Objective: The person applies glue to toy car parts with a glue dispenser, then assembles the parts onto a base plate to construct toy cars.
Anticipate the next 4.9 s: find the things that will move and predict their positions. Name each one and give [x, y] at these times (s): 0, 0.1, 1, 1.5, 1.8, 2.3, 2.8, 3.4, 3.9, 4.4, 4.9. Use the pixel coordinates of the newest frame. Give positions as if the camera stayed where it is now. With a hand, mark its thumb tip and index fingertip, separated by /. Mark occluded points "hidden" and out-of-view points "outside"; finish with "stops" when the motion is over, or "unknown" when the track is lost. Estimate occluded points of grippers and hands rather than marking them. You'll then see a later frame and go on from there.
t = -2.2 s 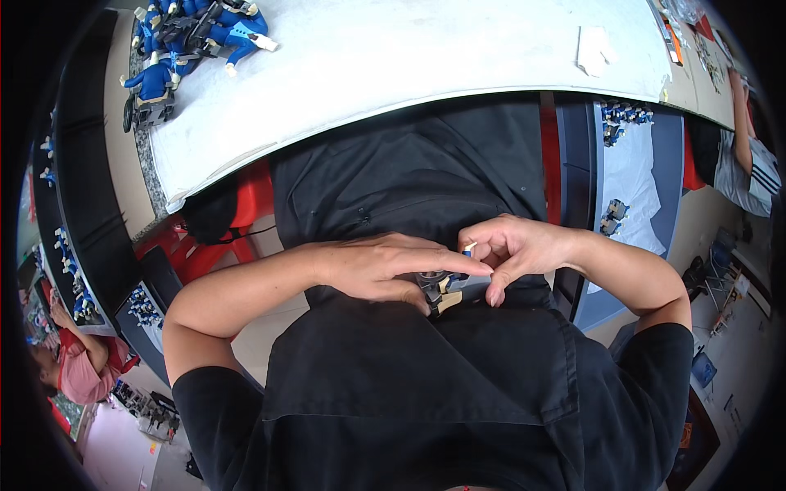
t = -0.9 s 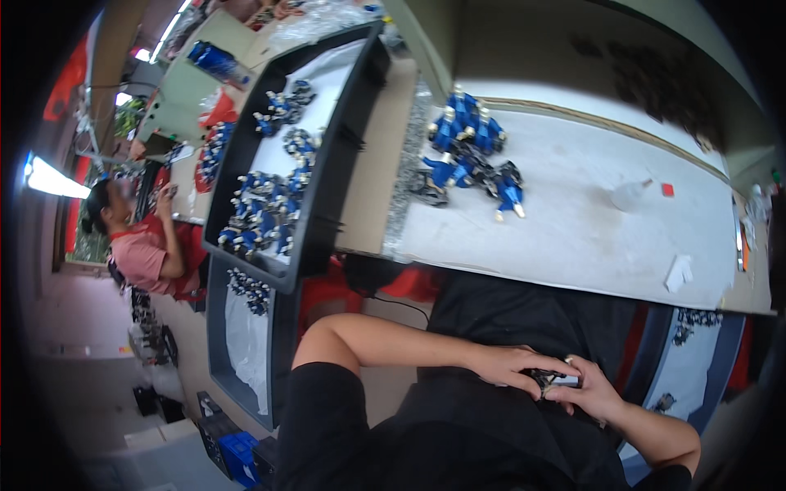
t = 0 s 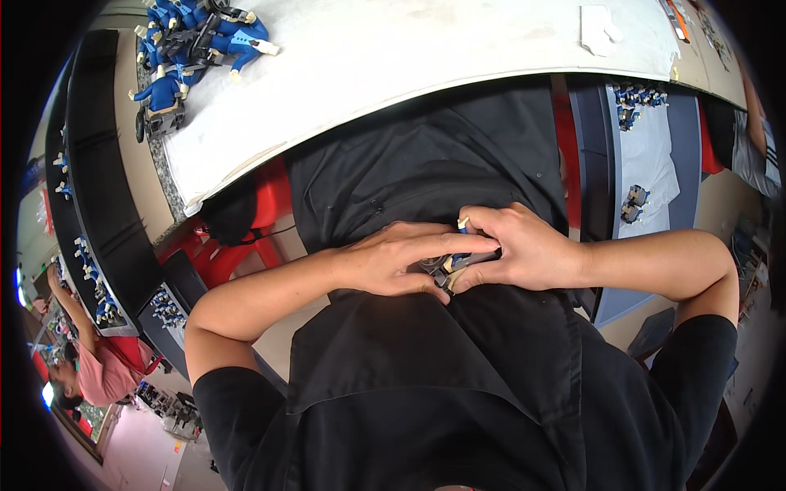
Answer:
blue toy figure in a wheelchair: [454, 263] [453, 264] [449, 261] [447, 260] [445, 258] [444, 256] [448, 244] [424, 178] [433, 175] [436, 183] [439, 183]
left hand: [441, 302]/[491, 248] [440, 305]/[490, 247] [437, 310]/[486, 242] [443, 308]/[486, 241] [443, 308]/[486, 241] [444, 303]/[486, 235] [442, 302]/[483, 223] [441, 257]/[412, 116] [466, 236]/[424, 132] [473, 227]/[438, 139] [470, 218]/[437, 132]
right hand: [458, 289]/[478, 250] [458, 290]/[478, 251] [452, 290]/[472, 250] [449, 284]/[466, 253] [451, 282]/[466, 253] [447, 281]/[463, 250] [450, 270]/[461, 242] [450, 224]/[436, 130] [442, 207]/[444, 126] stops

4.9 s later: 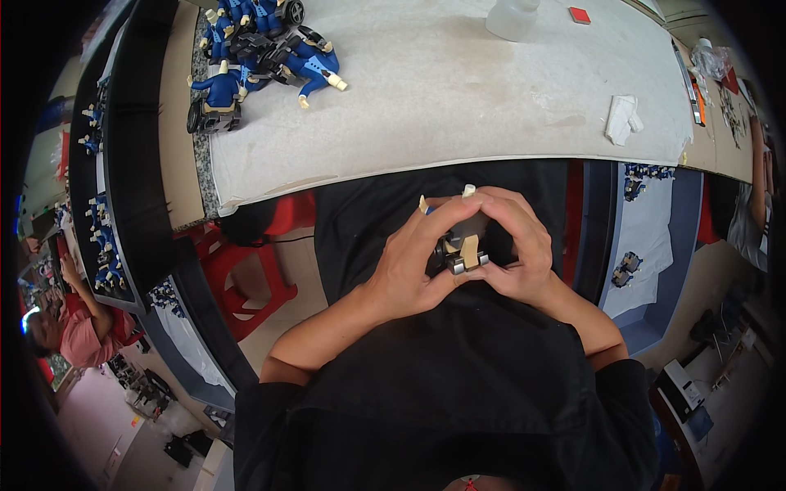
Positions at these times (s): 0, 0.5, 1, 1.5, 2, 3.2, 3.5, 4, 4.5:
blue toy figure in a wheelchair: [463, 239] [468, 240] [466, 269] [462, 278] [462, 280] [650, 213] hidden hidden hidden
blue toy figure in a wheelchair: [308, 61] [308, 61] [308, 61] [308, 61] [308, 61] [308, 61] [308, 61] [342, 58] [392, 51]
translucent glue bottle with needle tip: [511, 18] [511, 18] [511, 18] [511, 18] [511, 18] [511, 18] [511, 18] [511, 18] [579, 47]
left hand: [481, 272]/[472, 198] [465, 292]/[479, 205] [448, 318]/[491, 235] [445, 333]/[483, 251] [446, 333]/[485, 257] [432, 247]/[453, 170] [268, 112]/[265, 60] [344, 92]/[383, 57] [402, 90]/[396, 23]
right hand: [459, 258]/[475, 198] [484, 257]/[487, 200] [466, 295]/[479, 256] [459, 296]/[473, 269] [454, 304]/[475, 264] [655, 206]/[653, 220] [655, 179]/[654, 200] [561, 65]/[595, 11] [568, 59]/[578, 35]

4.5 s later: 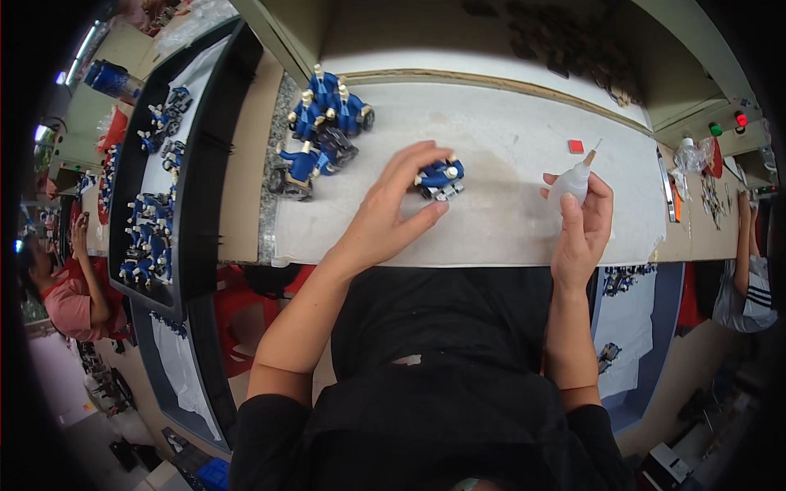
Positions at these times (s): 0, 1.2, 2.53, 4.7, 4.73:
blue toy figure in a wheelchair: [440, 178] [454, 187] hidden [453, 187] [453, 187]
translucent glue bottle with needle tip: [570, 185] [512, 252] stops
left hand: [441, 209]/[446, 156] [445, 215]/[454, 172] unknown
right hand: [562, 193]/[573, 171] [486, 262]/[521, 241] stops

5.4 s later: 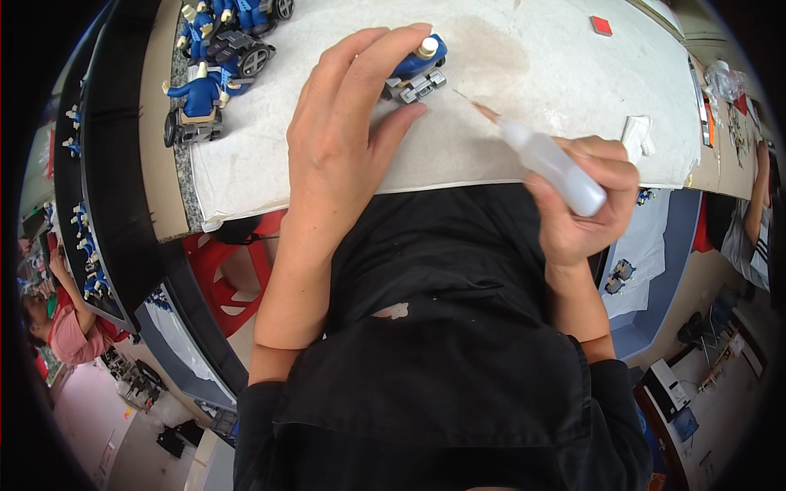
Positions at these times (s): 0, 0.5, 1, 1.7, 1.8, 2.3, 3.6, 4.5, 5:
blue toy figure in a wheelchair: [415, 69] [424, 81] [433, 79] [441, 77] [438, 81] [438, 81] [432, 79] [483, 155] [502, 165]
translucent glue bottle with needle tip: [556, 171] [505, 23] stops
gray and tan plastic backrest part: hidden hidden hidden [485, 97] [461, 102] [442, 97] [428, 99] [476, 147] [506, 163]
left hand: [413, 104]/[412, 35] [417, 120]/[422, 47] [426, 119]/[434, 47] [431, 110]/[446, 47] [435, 112]/[452, 49] [435, 106]/[458, 39] [437, 100]/[454, 55] [484, 147]/[493, 86] [491, 161]/[498, 97]
right hand: [518, 174]/[579, 151] [494, 37]/outside outside [531, 99]/[529, 82] [500, 100]/[492, 85] [485, 107]/[464, 93] [465, 99]/[452, 88] [466, 187]/[491, 110] [469, 189]/[533, 126]

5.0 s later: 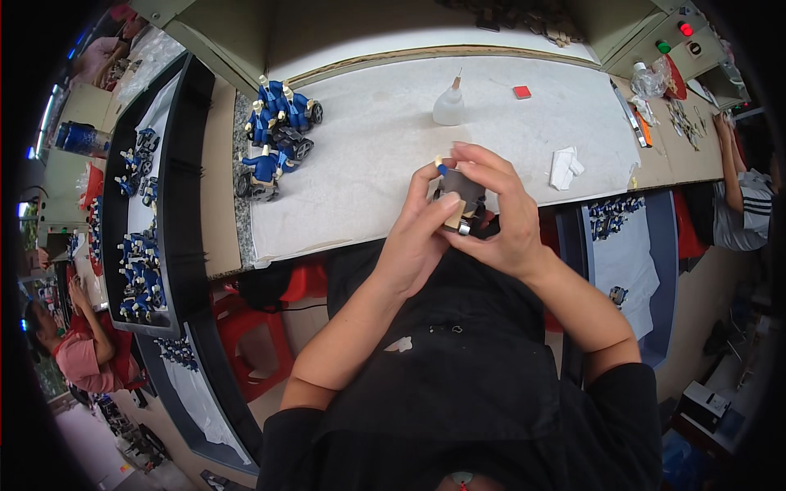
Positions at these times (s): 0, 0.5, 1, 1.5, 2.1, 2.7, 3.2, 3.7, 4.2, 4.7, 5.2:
blue toy figure in a wheelchair: [458, 199] [469, 267] [460, 333] [457, 346] [459, 331] [458, 338] [457, 334] [458, 334] [457, 332] [414, 191] [439, 178]
gray and tan plastic backrest part: [461, 196] [482, 264] [471, 333] [469, 345] [474, 332] [472, 338] [471, 335] [472, 334] [469, 330] [420, 186] [447, 170]
white tissue: [566, 167] [566, 167] [566, 167] [566, 167] [566, 167] [566, 167] [566, 167] [566, 167] [563, 164] [559, 160] [473, 204]
left hand: [448, 194]/[453, 160] [454, 306]/[475, 229] [442, 370]/[473, 320] [443, 378]/[473, 333] [450, 368]/[467, 290] [444, 371]/[470, 331] [446, 362]/[471, 323] [452, 363]/[472, 324] [444, 361]/[466, 324] [415, 232]/[387, 158] [451, 228]/[419, 153]
right hand: [443, 222]/[463, 165] [482, 288]/[478, 226] [461, 350]/[464, 317] [459, 362]/[463, 329] [462, 348]/[454, 315] [460, 358]/[462, 325] [459, 354]/[460, 324] [460, 350]/[460, 324] [458, 347]/[460, 323] [548, 156]/[554, 131] [484, 222]/[490, 214]

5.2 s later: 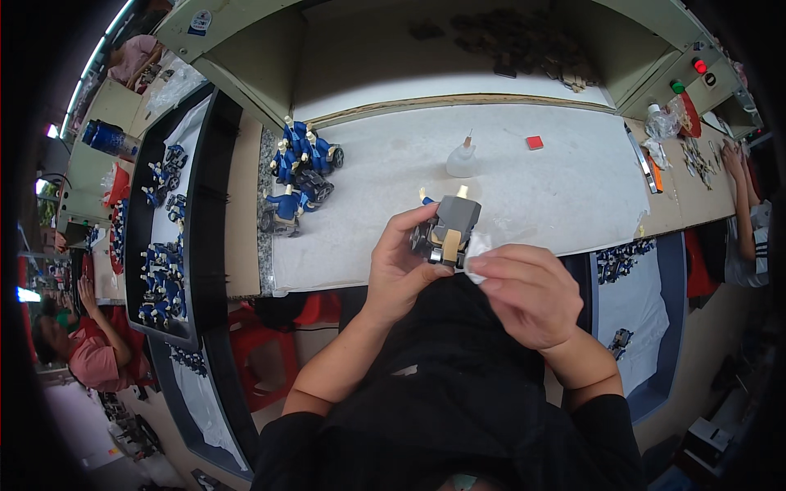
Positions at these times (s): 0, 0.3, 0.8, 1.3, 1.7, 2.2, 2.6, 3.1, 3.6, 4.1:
blue toy figure in a wheelchair: [447, 230] [440, 227] [466, 269] [464, 321] [457, 344] [478, 298] [654, 268] hidden hidden hidden
gray and tan plastic backrest part: [456, 222] [449, 220] [478, 265] [475, 321] [471, 343] [492, 301] [658, 267] hidden hidden hidden
white tissue: [478, 254] [474, 247] [542, 201] stops
left hand: [455, 276]/[431, 204] [445, 264]/[424, 204] [454, 309]/[463, 246] [448, 351]/[479, 309] [449, 369]/[469, 336] [466, 336]/[450, 226] [476, 289]/[480, 237] [373, 244]/[365, 221] [384, 236]/[383, 216] [396, 237]/[398, 218]
right hand: [484, 275]/[488, 270] [481, 273]/[480, 266] [497, 280]/[494, 224] [469, 337]/[472, 299] [460, 360]/[461, 331] [481, 318]/[482, 292] [653, 261]/[653, 263] [651, 241]/[652, 257] [655, 227]/[657, 243] [649, 222]/[651, 236]

